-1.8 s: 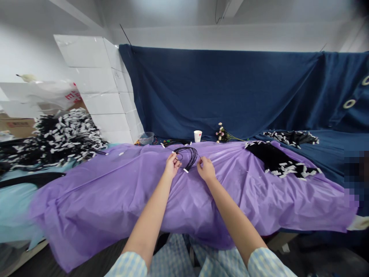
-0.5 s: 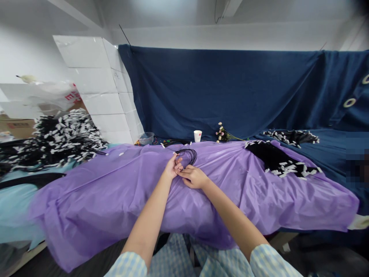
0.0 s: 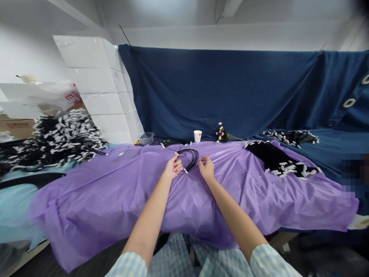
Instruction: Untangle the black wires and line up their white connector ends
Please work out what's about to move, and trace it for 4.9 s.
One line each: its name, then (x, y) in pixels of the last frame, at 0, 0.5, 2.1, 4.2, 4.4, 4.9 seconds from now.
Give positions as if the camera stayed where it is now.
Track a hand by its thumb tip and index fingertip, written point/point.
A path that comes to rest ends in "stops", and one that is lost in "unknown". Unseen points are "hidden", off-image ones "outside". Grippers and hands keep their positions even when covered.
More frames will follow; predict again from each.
black wire bundle with white connectors: (193, 153) (195, 152) (181, 167) (270, 153) hidden hidden
black wire bundle with white connectors: hidden (60, 185) (60, 185) (60, 185) (58, 185) (50, 190)
left hand: (177, 153)/(180, 156) (176, 152)/(180, 156) (165, 153)/(164, 158) (96, 175)/(91, 179) (95, 178)/(86, 178) (84, 173)/(76, 177)
right hand: (198, 158)/(199, 157) (194, 161)/(194, 160) (196, 180)/(198, 176) (260, 159)/(266, 156) (256, 160)/(263, 160) (252, 160)/(259, 155)

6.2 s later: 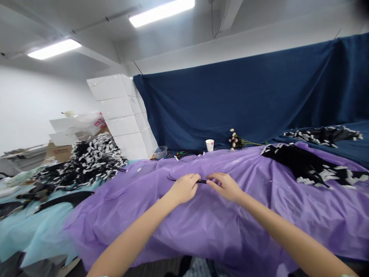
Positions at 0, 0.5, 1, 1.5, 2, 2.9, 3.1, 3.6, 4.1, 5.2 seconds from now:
black wire bundle with white connectors: (196, 181) (203, 186) (210, 178) (211, 162) (212, 160) (207, 146) (207, 138) (207, 130) (207, 134) (196, 134)
right hand: (208, 182)/(206, 176) (222, 179)/(223, 182) (226, 169)/(227, 171) (225, 152)/(229, 158) (226, 149)/(231, 155) (212, 134)/(213, 136) (207, 130)/(210, 132) (204, 132)/(204, 131) (203, 135)/(202, 133) (211, 140)/(209, 141)

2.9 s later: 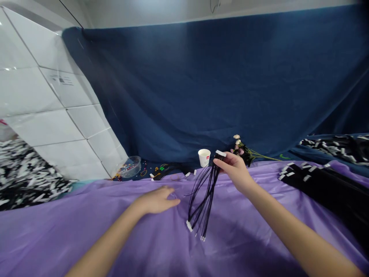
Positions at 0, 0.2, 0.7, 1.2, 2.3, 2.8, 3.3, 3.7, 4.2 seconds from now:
black wire bundle with white connectors: (205, 192) (206, 182) (209, 164) (207, 173) (181, 159) (179, 157) (180, 160) (184, 157) (193, 156)
left hand: (180, 201)/(179, 188) (198, 167)/(198, 158) (200, 152)/(206, 152) (189, 148)/(197, 148) (151, 138)/(153, 137) (143, 143)/(142, 139) (153, 143)/(152, 137) (150, 139)/(153, 138) (165, 140)/(168, 135)
right hand: (214, 160)/(215, 159) (204, 153)/(210, 155) (200, 159)/(199, 155) (197, 164)/(195, 158) (211, 166)/(206, 164) (209, 170)/(205, 170) (218, 154)/(217, 153) (213, 147)/(214, 140) (227, 134)/(229, 131)

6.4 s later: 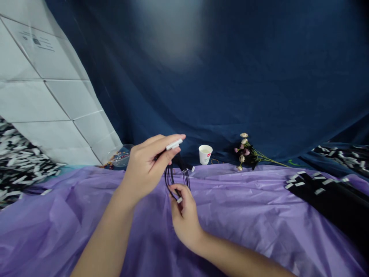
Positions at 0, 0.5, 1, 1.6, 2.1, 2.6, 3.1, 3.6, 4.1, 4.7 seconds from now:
black wire bundle with white connectors: (178, 173) (179, 156) (185, 156) (192, 180) (204, 192) (199, 197) (200, 197) (194, 195) (186, 189) (181, 180)
left hand: (177, 148)/(185, 137) (155, 135)/(162, 126) (157, 132)/(165, 129) (188, 148)/(196, 150) (195, 155)/(198, 158) (190, 147)/(196, 163) (201, 154)/(200, 165) (194, 149)/(190, 160) (183, 143)/(178, 155) (181, 145)/(177, 158)
right hand: (174, 199)/(170, 188) (206, 166)/(204, 157) (249, 135)/(261, 126) (223, 147)/(225, 149) (206, 156)/(206, 158) (199, 161)/(201, 163) (197, 162)/(200, 161) (201, 159)/(205, 153) (190, 179)/(192, 170) (188, 183)/(192, 195)

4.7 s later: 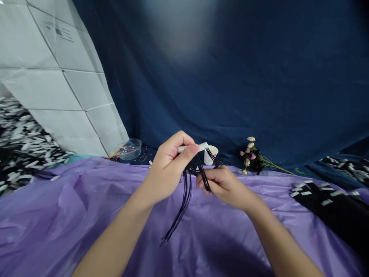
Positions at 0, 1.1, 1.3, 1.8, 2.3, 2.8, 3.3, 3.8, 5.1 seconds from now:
black wire bundle with white connectors: (194, 177) (200, 186) (200, 186) (189, 186) (188, 181) (188, 184) (211, 186) (224, 186) (235, 181)
left hand: (199, 143)/(193, 155) (193, 136)/(191, 144) (194, 136)/(191, 144) (194, 138)/(191, 147) (191, 137)/(188, 146) (187, 133)/(183, 142) (195, 139)/(197, 147) (206, 147)/(206, 153) (206, 148)/(208, 156)
right hand: (199, 181)/(201, 193) (193, 190)/(201, 175) (194, 190)/(199, 173) (196, 180)/(201, 175) (204, 172)/(194, 166) (201, 173)/(199, 185) (229, 145)/(221, 154) (222, 152)/(225, 141) (223, 147)/(227, 163)

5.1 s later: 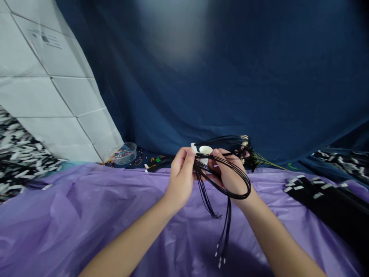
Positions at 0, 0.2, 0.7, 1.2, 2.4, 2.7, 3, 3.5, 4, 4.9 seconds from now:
black wire bundle with white connectors: (223, 180) (225, 181) (225, 184) (224, 191) (228, 204) (230, 201) (228, 198) (229, 199) (222, 187) (215, 190)
left hand: (194, 149)/(198, 157) (197, 150)/(199, 158) (197, 154)/(193, 163) (205, 172)/(209, 167) (214, 167)/(213, 174) (212, 160)/(218, 176) (213, 161)/(216, 170) (205, 153)/(210, 161) (192, 144)/(197, 153) (185, 144)/(194, 153)
right hand: (210, 147)/(215, 162) (209, 149)/(217, 163) (209, 156)/(215, 171) (208, 161)/(199, 168) (214, 166)/(209, 165) (216, 158)/(213, 156) (216, 161)/(211, 160) (218, 157)/(213, 151) (227, 159)/(233, 169) (202, 176)/(211, 188)

